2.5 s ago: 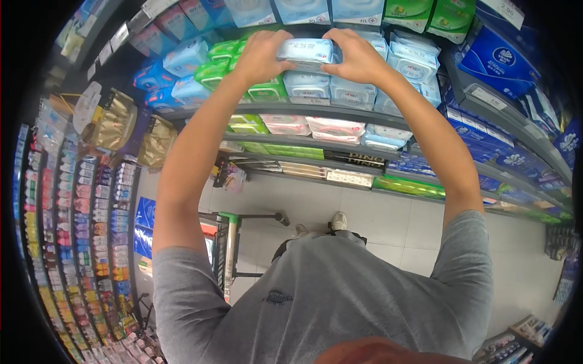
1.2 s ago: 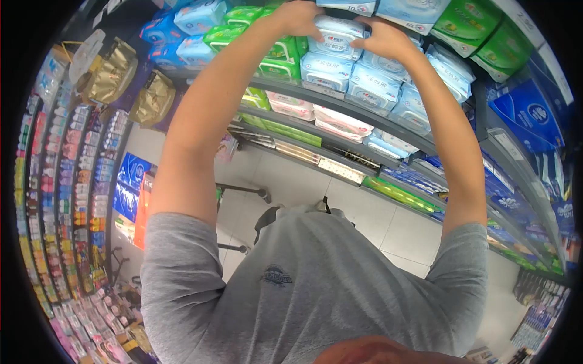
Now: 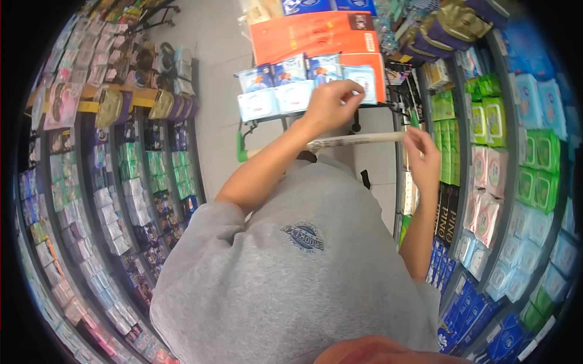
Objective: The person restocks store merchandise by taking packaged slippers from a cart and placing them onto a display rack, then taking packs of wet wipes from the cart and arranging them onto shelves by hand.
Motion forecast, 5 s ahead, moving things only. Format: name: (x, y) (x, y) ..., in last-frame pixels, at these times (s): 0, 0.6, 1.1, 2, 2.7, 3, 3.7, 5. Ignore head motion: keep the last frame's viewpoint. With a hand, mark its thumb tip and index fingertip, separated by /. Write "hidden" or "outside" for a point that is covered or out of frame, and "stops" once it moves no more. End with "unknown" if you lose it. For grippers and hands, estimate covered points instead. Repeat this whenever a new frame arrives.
light blue wet wipes pack: (294, 96) (297, 90) (295, 90) (401, 112) (510, 260) (535, 256) (539, 240) (537, 230)
left hand: (357, 97)/(357, 92) (288, 105)/(290, 81) (289, 104)/(290, 81) (380, 95)/(384, 84) (505, 248)/(518, 237) (531, 246)/(548, 242) (537, 229)/(548, 225) (391, 98)/(391, 88)
right hand: (406, 140)/(410, 131) (302, 103)/(323, 87) (303, 104)/(314, 95) (391, 136)/(399, 130) (499, 266)/(507, 265) (525, 260)/(532, 263) (529, 244)/(536, 249) (412, 132)/(418, 125)

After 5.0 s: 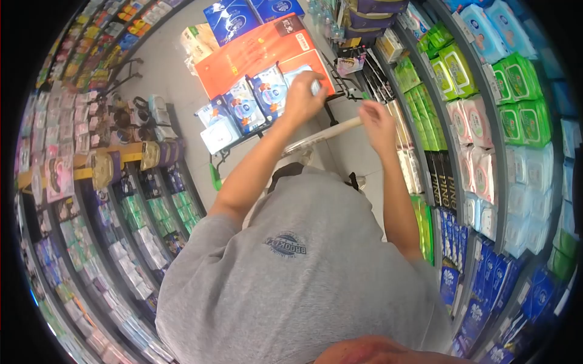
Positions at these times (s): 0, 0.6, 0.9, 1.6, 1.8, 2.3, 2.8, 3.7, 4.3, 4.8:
light blue wet wipes pack: (300, 78) (307, 82) (306, 84) (360, 102) (393, 151) (513, 228) (535, 212) (536, 205) stops
left hand: (326, 88)/(322, 78) (298, 90)/(299, 71) (298, 90)/(299, 69) (356, 94)/(362, 88) (392, 146)/(398, 137) (508, 226)/(526, 226) (535, 216)/(547, 214) (536, 215)/(548, 215) (529, 220)/(540, 223) (328, 196)/(324, 194)
right hand: (359, 113)/(365, 104) (300, 102)/(321, 90) (300, 102)/(319, 89) (372, 110)/(374, 110) (404, 161)/(404, 155) (505, 241)/(521, 241) (531, 227)/(542, 229) (530, 222)/(539, 225) (531, 233)/(541, 239) (377, 254)/(378, 255)

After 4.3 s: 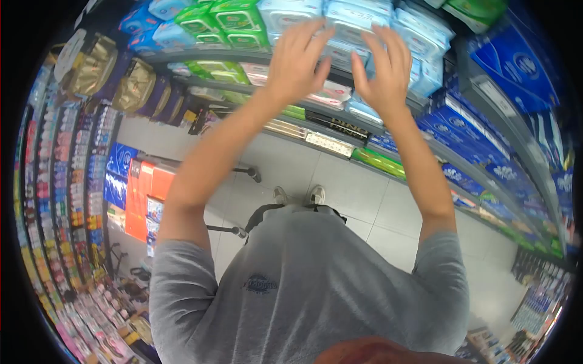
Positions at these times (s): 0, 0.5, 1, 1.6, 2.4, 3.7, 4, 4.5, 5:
light blue wet wipes pack: (163, 258) (163, 258) (163, 258) (163, 257) (145, 251) (340, 172) (407, 107) (420, 43) (413, 48)
left hand: (328, 55)/(331, 34) (235, 240)/(235, 240) (170, 232)/(167, 227) (161, 264)/(159, 262) (137, 261)/(139, 245) (321, 193)/(335, 145) (389, 119)/(404, 80) (408, 57)/(419, 30) (402, 53)/(414, 28)
right hand: (355, 53)/(364, 33) (360, 228)/(363, 229) (274, 160)/(275, 160) (161, 255)/(162, 247) (139, 246)/(143, 237) (360, 193)/(377, 166) (422, 134)/(436, 102) (438, 70)/(445, 49) (437, 65)/(446, 57)

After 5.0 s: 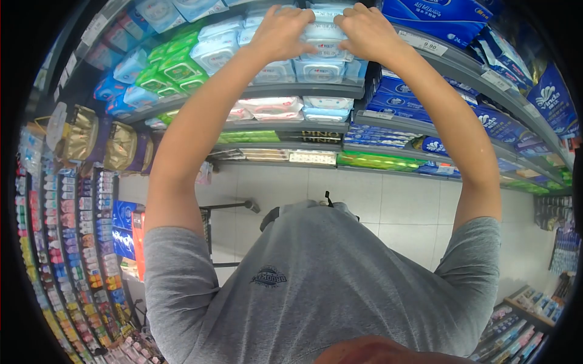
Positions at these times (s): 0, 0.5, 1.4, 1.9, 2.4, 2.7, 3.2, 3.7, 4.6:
blue and white cartoon wipes pack: (174, 289) (174, 289) (174, 289) (174, 289) (174, 289) (174, 289) (174, 289) (215, 278) (199, 299)
shopping cart with green-tipped handle: (165, 251) (165, 251) (165, 251) (165, 249) (172, 252) (175, 256) (185, 239) stops
left hand: (311, 47)/(311, 20) (307, 52)/(313, 31) (219, 280)/(213, 277) (199, 291)/(196, 291) (209, 288)/(206, 290) (219, 293)/(216, 292) (205, 309)/(200, 307) (200, 299)/(198, 296) (178, 321)/(175, 315)
right hand: (345, 42)/(350, 30) (337, 63)/(330, 36) (381, 222)/(383, 223) (285, 216)/(286, 214) (379, 295)/(381, 295) (316, 284)/(318, 282) (254, 319)/(251, 306) (239, 322)/(231, 317) (202, 326)/(194, 317)

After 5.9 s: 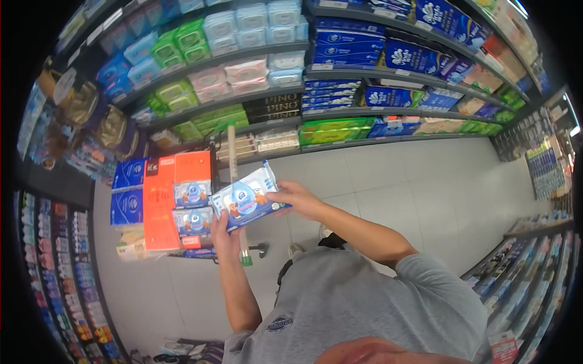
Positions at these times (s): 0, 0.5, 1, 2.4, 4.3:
blue and white cartoon wipes pack: (248, 197) (319, 153) (388, 94) outside outside
left hand: (223, 212)/(225, 205) (307, 147)/(304, 142) (406, 95)/(401, 63) outside (342, 143)/(336, 143)
right hand: (269, 195)/(268, 193) (357, 143)/(347, 144) (426, 83)/(417, 83) outside (389, 133)/(387, 133)

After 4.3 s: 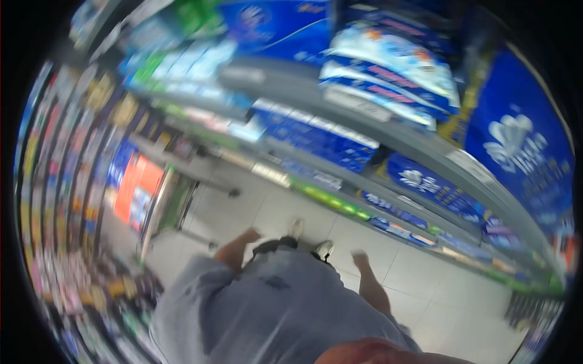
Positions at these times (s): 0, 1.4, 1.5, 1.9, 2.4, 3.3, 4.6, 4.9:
blue and white cartoon wipes pack: hidden (131, 218) (133, 217) (132, 218) (129, 218) (115, 206) (286, 199) (396, 74)
left hand: (262, 237)/(261, 232) (133, 221)/(135, 224) (135, 219)/(137, 222) (136, 217)/(135, 222) (133, 218)/(133, 218) (110, 206)/(115, 199) (240, 203)/(241, 171) (345, 101)/(387, 27)
right hand: (348, 252)/(349, 250) (285, 280)/(287, 281) (264, 265)/(267, 265) (163, 227)/(166, 225) (141, 233)/(142, 230) (122, 206)/(127, 199) (290, 243)/(310, 201) (409, 133)/(442, 48)

